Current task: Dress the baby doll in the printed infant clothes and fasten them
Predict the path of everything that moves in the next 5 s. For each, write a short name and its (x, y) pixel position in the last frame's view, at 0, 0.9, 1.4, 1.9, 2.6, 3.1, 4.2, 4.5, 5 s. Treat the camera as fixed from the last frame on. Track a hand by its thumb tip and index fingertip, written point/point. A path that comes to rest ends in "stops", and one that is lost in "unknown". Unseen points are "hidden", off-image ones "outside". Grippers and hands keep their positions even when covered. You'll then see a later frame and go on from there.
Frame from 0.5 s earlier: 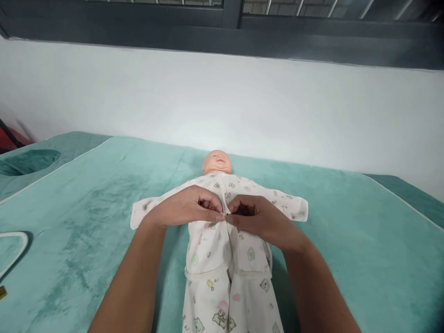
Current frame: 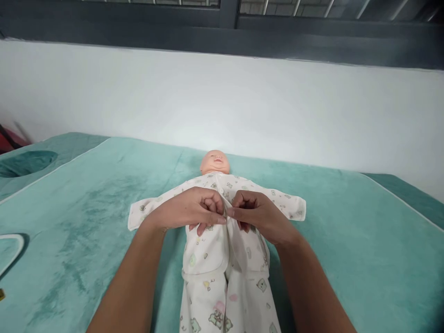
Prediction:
left hand: (229, 220)/(222, 219) (228, 214)/(221, 213) (229, 214)/(220, 212) (228, 215)/(218, 212) (223, 210)/(218, 208) (221, 208)/(221, 206) (220, 209)/(218, 207) (219, 213)/(220, 206) (222, 208)/(217, 209)

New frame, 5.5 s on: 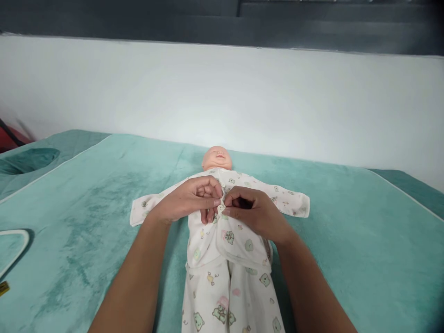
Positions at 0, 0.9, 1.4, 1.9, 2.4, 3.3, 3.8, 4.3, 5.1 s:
left hand: (224, 202)/(220, 199) (225, 203)/(222, 201) (226, 209)/(223, 202) (225, 200)/(225, 204) (227, 200)/(228, 212) (230, 197)/(217, 213) (230, 196)/(217, 211) (228, 197)/(219, 208) (222, 215)/(213, 232)
right hand: (225, 209)/(229, 211) (224, 202)/(229, 207) (224, 203)/(229, 207) (231, 200)/(237, 206) (233, 264)/(224, 247) (228, 269)/(223, 272) (232, 257)/(224, 267) (233, 266)/(223, 277) (246, 257)/(239, 259)

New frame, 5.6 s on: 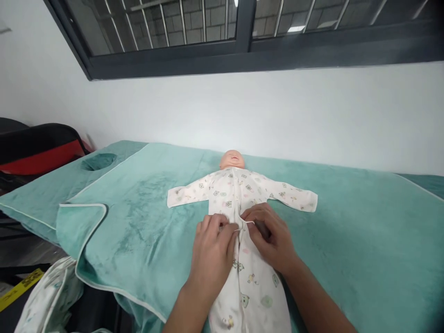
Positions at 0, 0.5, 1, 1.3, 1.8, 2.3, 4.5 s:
white printed baby shirt: (236, 197) (237, 202) (238, 202) (238, 201) (238, 201) (238, 202) (242, 205)
white printed baby trousers: (248, 287) (248, 287) (248, 287) (248, 287) (248, 287) (248, 287) (239, 278)
left hand: (233, 233)/(240, 230) (224, 239)/(226, 248) (179, 201)/(176, 191) (176, 197)/(173, 187) (166, 199)/(169, 188) (164, 203)/(167, 189) outside/(210, 314)
right hand: (251, 225)/(247, 224) (256, 246)/(253, 249) (302, 193)/(311, 190) (302, 196)/(307, 193) (311, 195)/(314, 190) (317, 190)/(318, 185) outside

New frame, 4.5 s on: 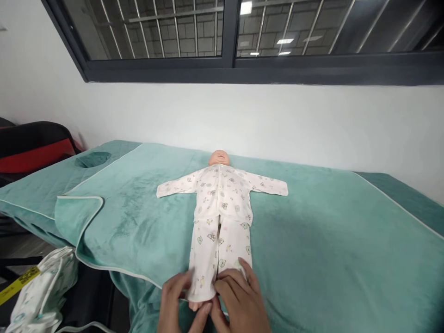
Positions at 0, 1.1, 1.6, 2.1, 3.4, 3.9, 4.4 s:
white printed baby shirt: (222, 191) (222, 191) (222, 191) (228, 175) stops
baby doll: (220, 159) (220, 159) (220, 158) (227, 151) stops
white printed baby trousers: (221, 253) (222, 256) (222, 257) (224, 228) stops
white baby garment with teal prints: (45, 291) (45, 291) (45, 291) (45, 291) hidden hidden (158, 243)
left hand: (202, 295)/(194, 273) (186, 300)/(190, 280) (204, 190)/(201, 189) (214, 173)/(211, 171) unknown
right hand: (217, 292)/(213, 296) (229, 305)/(225, 315) (247, 185)/(247, 196) (246, 182)/(242, 177) unknown

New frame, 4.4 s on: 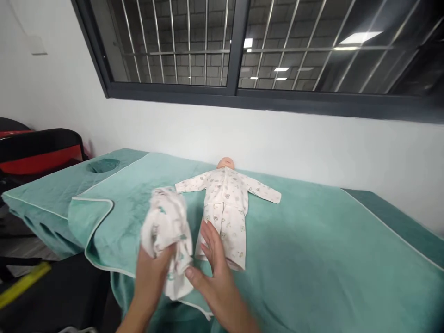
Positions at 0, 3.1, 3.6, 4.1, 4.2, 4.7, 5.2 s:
white baby garment with teal prints: (168, 239) (303, 237) stops

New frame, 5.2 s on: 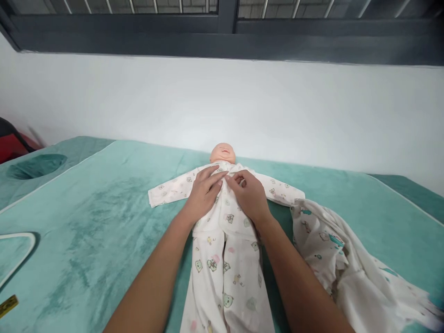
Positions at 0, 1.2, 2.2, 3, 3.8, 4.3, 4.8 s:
left hand: (220, 181)/(229, 173) (217, 182)/(228, 177) (224, 193)/(228, 193) (225, 191)/(228, 193) (219, 190)/(222, 175) (177, 180)/(178, 177) (157, 187)/(157, 182)
right hand: (235, 177)/(238, 183) (232, 178)/(231, 180) (226, 203)/(235, 209) (233, 193)/(235, 197) (249, 180)/(252, 186) (276, 190)/(275, 196) (300, 205)/(300, 203)

